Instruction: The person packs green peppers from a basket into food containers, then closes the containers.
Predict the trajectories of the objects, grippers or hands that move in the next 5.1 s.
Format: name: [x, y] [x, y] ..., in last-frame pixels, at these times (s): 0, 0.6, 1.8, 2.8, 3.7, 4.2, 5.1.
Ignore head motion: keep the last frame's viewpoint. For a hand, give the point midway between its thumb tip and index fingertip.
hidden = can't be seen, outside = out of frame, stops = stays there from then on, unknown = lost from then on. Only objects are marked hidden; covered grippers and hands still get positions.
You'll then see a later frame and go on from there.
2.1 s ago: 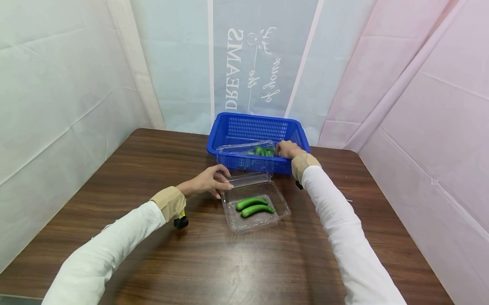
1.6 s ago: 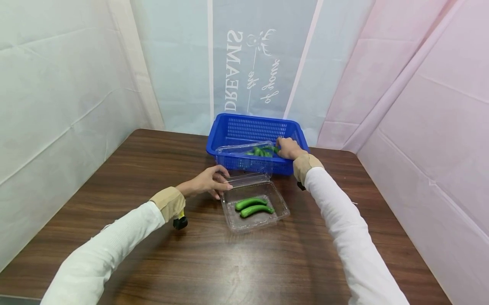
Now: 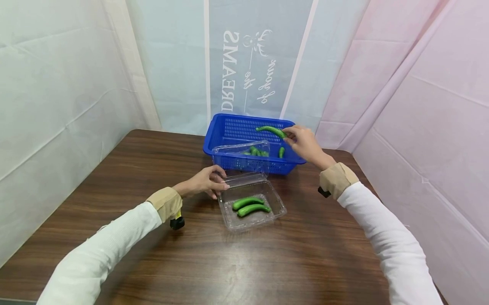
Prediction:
slender curved green pepper: [271, 130] [264, 137] [252, 197] [254, 210] [255, 214] stops
right hand: [287, 136] [282, 145] [268, 194] [268, 207] [266, 202] [273, 187] [287, 162]

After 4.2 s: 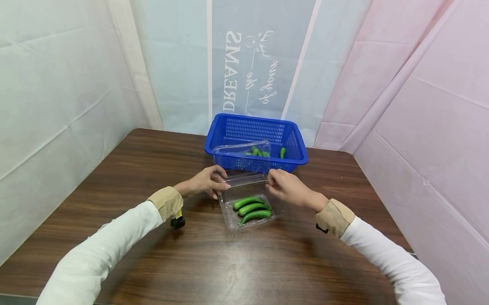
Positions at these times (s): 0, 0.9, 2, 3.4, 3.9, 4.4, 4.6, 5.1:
right hand: [273, 187] [288, 163] [288, 142] [279, 159] [280, 158] unknown

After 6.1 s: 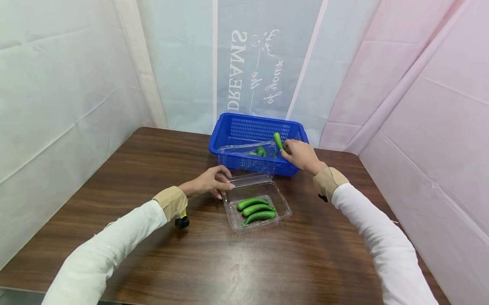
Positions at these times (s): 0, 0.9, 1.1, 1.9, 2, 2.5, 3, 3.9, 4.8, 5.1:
plump light green pepper: [279, 141] [284, 135] [288, 135] [264, 161] [261, 171] [250, 200] [255, 217] stops
right hand: [287, 151] [292, 145] [294, 144] [277, 175] [273, 182] [263, 205] [267, 217] [268, 220] unknown

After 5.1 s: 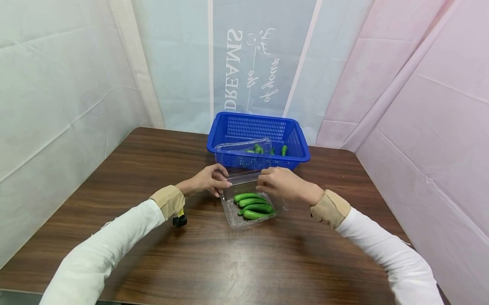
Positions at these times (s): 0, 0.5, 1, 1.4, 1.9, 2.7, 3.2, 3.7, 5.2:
right hand: [262, 190] [270, 174] [282, 158] [283, 155] [278, 148] [274, 146] [275, 149] [276, 149] [271, 149]

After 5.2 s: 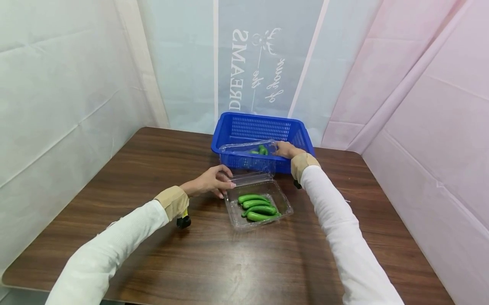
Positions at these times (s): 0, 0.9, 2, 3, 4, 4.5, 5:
pointed green pepper: hidden hidden [278, 140] [280, 136] [278, 154] [259, 184] [258, 195]
right hand: [275, 150] [280, 155] [283, 144] [286, 140] [289, 159] [272, 186] [269, 197]

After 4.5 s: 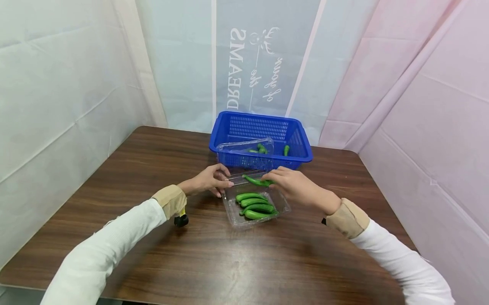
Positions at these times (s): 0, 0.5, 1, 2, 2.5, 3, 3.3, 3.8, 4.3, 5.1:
pointed green pepper: [258, 182] [256, 194] [257, 200] [258, 199] stops
right hand: [270, 184] [267, 195] [268, 200] [266, 201] [268, 189] [281, 166] [287, 159] [291, 151] [285, 147] [281, 143]

